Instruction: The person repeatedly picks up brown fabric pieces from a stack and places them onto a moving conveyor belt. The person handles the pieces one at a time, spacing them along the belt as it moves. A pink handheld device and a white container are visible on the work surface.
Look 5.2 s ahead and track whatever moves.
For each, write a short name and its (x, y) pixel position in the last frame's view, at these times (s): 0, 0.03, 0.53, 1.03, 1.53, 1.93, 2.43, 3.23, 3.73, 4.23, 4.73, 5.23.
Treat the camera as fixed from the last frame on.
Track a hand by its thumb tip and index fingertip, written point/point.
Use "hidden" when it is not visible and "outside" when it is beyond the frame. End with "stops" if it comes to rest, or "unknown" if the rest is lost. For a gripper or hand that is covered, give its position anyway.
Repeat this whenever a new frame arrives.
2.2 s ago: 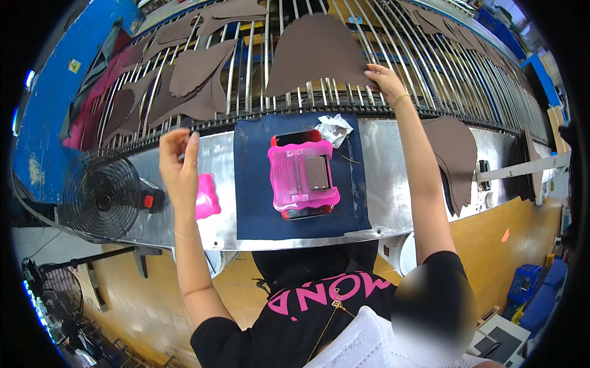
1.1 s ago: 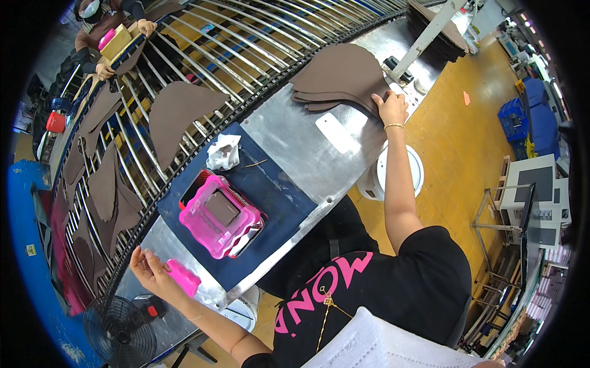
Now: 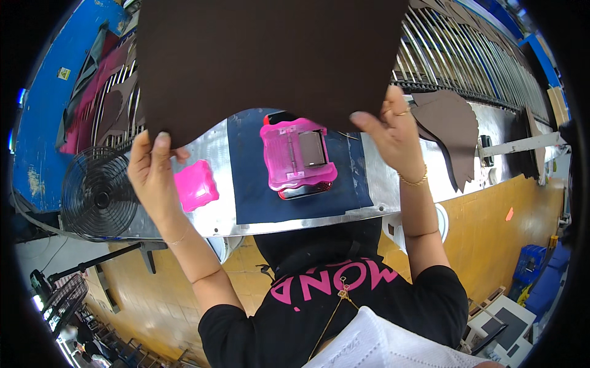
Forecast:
brown fabric piece: (267, 51) (260, 56) (238, 74) (386, 124) (452, 72) outside (261, 36) (251, 50) stops
brown fabric piece: (452, 124) (452, 124) (452, 124) (452, 124) (452, 124) (452, 124) (452, 124) (450, 119) (453, 121) (360, 54) (214, 89) (354, 126)
left hand: (164, 134)/(167, 127) (155, 139)/(157, 134) (148, 161)/(148, 156) (265, 138)/(263, 131) (359, 51)/(353, 46) outside (179, 134)/(138, 103) (214, 135)/(189, 104) (213, 143)/(190, 110) (234, 110)/(229, 95) (136, 169)/(136, 166) (248, 142)/(247, 141)
right hand: (362, 108)/(359, 85) (348, 112)/(347, 88) (315, 130)/(319, 121) (403, 150)/(403, 144) (473, 129)/(472, 126) (414, 32)/(420, 23) (285, 48)/(289, 36) (453, 157)/(467, 161) (462, 155)/(473, 152) (429, 104)/(426, 80) (301, 134)/(305, 115) (387, 151)/(387, 144)

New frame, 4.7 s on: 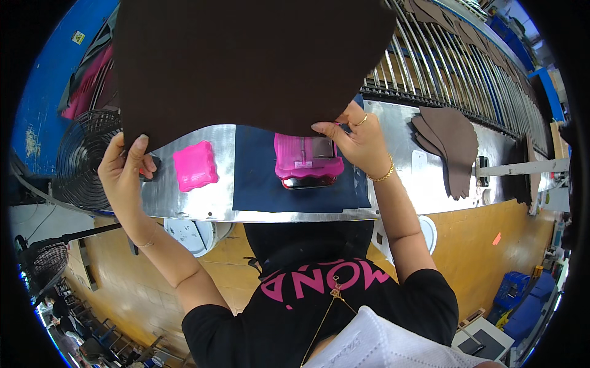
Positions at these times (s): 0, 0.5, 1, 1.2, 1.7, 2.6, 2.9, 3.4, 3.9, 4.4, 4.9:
brown fabric piece: (249, 64) (370, 126) (479, 124) (443, 56) outside (272, 23) stops
brown fabric piece: (454, 138) (454, 138) (454, 138) (454, 138) (454, 138) (454, 138) (453, 138) (453, 139) (470, 111) (302, 44) (268, 93)
left hand: (143, 136)/(143, 134) (261, 129)/(259, 128) (390, 75)/(382, 69) outside outside (206, 109)/(192, 87) (227, 110)/(218, 89) (234, 124)/(223, 101) (240, 123)/(233, 97) (177, 104)/(178, 100) (181, 130)/(183, 134)
right hand: (315, 128)/(321, 111) (390, 159)/(391, 152) (470, 167)/(474, 163) (482, 118)/(501, 105) (329, 26)/(327, 23) (378, 53)/(381, 56) (463, 168)/(476, 176) (459, 173)/(466, 179) (479, 153)/(484, 141) (358, 108)/(363, 88) (346, 132)/(343, 121)

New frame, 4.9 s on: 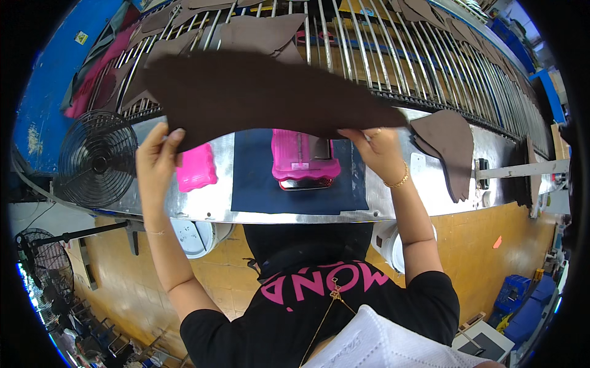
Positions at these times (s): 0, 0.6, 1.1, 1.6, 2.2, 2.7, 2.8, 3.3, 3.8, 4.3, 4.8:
brown fabric piece: (263, 95) (448, 136) (387, 31) (267, 35) (263, 39) stops
brown fabric piece: (449, 141) (449, 141) (449, 141) (447, 142) (451, 141) (395, 49) (342, 39) (288, 66) (423, 137) (392, 44) (364, 54)
left hand: (181, 131)/(182, 135) (344, 138)/(340, 128) (334, 18)/(322, 26) (258, 53)/(255, 47) (242, 51)/(233, 53) (281, 52)/(285, 47) (220, 53)/(226, 51) (167, 122)/(166, 115) (308, 132)/(304, 127) (280, 91)/(270, 60) (212, 124)/(198, 96)
right hand: (343, 134)/(340, 123) (479, 161)/(481, 152) (499, 127)/(499, 118) (460, 180)/(469, 177) (464, 170)/(472, 170) (460, 110)/(455, 94) (402, 100)/(410, 77) (340, 133)/(339, 124) (432, 172)/(432, 169) (434, 79)/(433, 75) (409, 62)/(411, 61)

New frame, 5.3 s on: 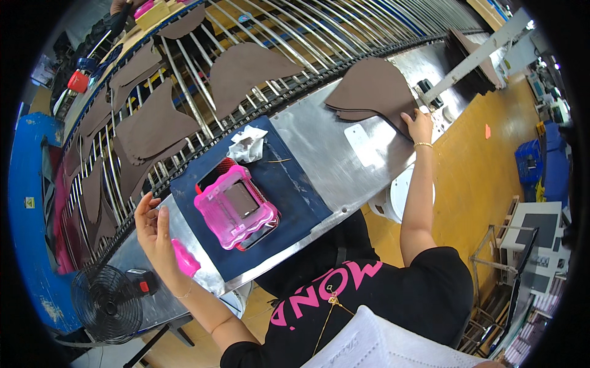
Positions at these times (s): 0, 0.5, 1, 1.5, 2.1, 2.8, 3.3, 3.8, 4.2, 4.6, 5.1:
brown fabric piece: (373, 89) (374, 91) (340, 65) (154, 168) (226, 145) (298, 100) (210, 65) (205, 91) stops
brown fabric piece: hidden hidden (350, 110) (350, 110) (350, 110) (350, 110) (350, 110) (350, 110) (373, 88) (377, 89) (378, 90)
left hand: (163, 208)/(150, 193) (164, 222)/(150, 208) (168, 217)/(151, 200) (112, 277)/(112, 268) (171, 232)/(167, 227) (212, 98)/(213, 81) (131, 173)/(93, 140) (152, 270)/(131, 256) (155, 249)/(150, 235) (167, 247)/(164, 234) (172, 251)/(168, 238)
right hand: (403, 115)/(415, 110) (402, 114)/(417, 112) (414, 87)/(411, 77) (224, 181)/(217, 155) (297, 161)/(294, 156) (401, 96)/(402, 89) (249, 55)/(249, 47) (245, 63)/(258, 55) (409, 109)/(423, 106) (400, 121)/(415, 117) (402, 118)/(415, 112)

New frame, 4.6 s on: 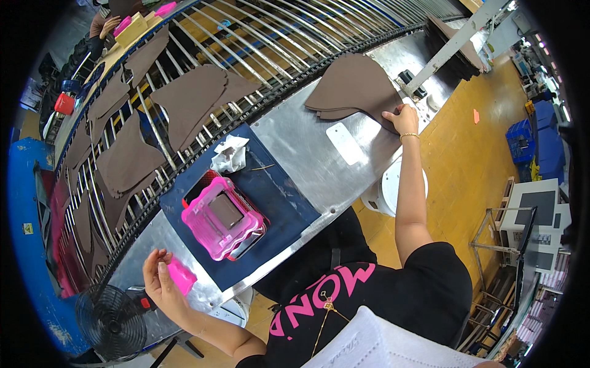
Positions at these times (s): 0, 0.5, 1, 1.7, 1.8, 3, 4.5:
brown fabric piece: (356, 86) (357, 87) (218, 101) (133, 202) (137, 201) (194, 63) (146, 131)
brown fabric piece: hidden hidden (320, 115) (320, 115) (320, 115) (320, 115) (354, 85)
left hand: (160, 263)/(157, 250) (166, 267)/(161, 254) (142, 240)/(131, 223) (123, 290)/(125, 288) (127, 288)/(130, 286) (148, 15)/(145, 18) (160, 212)/(129, 196)
right hand: (383, 115)/(399, 109) (386, 111)/(398, 105) (355, 72)/(349, 57) (220, 203)/(209, 189) (224, 200)/(213, 188) (322, 47)/(326, 33) (384, 112)/(401, 108)

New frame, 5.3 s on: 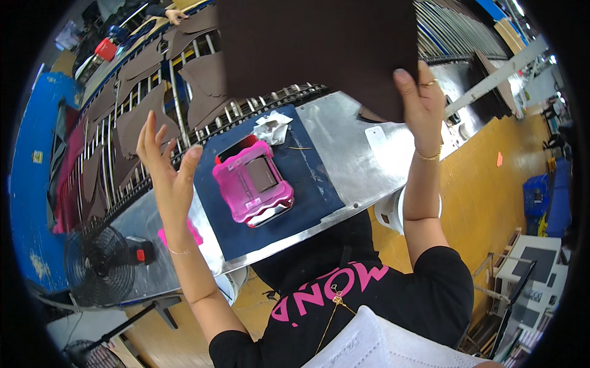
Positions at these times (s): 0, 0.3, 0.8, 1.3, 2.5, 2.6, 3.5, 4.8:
brown fabric piece: (318, 44) (172, 112) (167, 144) (367, 129) (225, 64) (227, 65) (215, 80) (215, 80)
brown fabric piece: hidden (387, 103) (387, 103) (387, 103) (398, 97) (397, 97) (368, 32) (356, 116)
left hand: (195, 143)/(158, 114) (112, 197)/(121, 197) (139, 225)/(146, 227) (256, 172)/(252, 164) (200, 86)/(200, 85) (202, 86)/(203, 86) (215, 88)/(202, 71) (252, 165)/(247, 159)
right hand: (394, 68)/(395, 59) (259, 148)/(255, 116) (265, 166)/(250, 146) (382, 147)/(382, 141) (423, 125)/(440, 122) (423, 125)/(440, 121) (439, 86)/(430, 73) (393, 141)/(390, 138)

